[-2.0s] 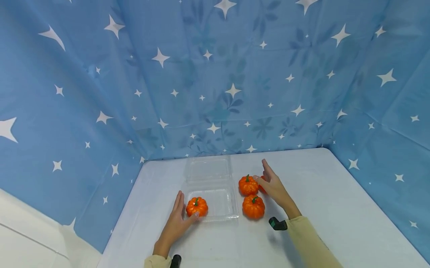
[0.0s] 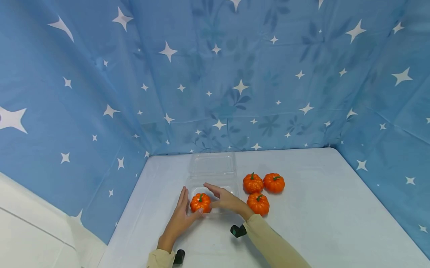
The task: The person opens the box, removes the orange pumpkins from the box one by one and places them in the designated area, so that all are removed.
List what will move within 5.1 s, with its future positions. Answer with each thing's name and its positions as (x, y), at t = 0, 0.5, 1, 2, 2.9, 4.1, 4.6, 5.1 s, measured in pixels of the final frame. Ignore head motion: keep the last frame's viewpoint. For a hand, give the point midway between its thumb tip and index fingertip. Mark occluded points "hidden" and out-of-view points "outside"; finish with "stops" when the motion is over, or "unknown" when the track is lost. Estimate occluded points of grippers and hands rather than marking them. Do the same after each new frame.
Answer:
small orange pumpkin: (200, 204) (200, 203) (201, 203) (205, 191) (226, 184) (269, 185) (278, 191) (281, 200)
right hand: (208, 195) (203, 202) (203, 203) (209, 188) (230, 182) (273, 182) (285, 189) (288, 199)

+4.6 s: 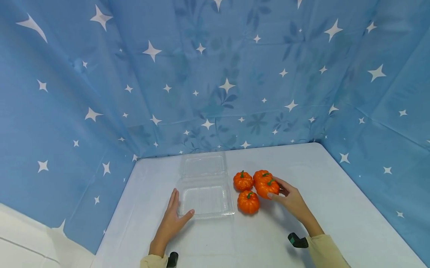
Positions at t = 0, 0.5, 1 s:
small orange pumpkin: (267, 188) (271, 196) (270, 198)
right hand: (273, 185) (277, 194) (276, 197)

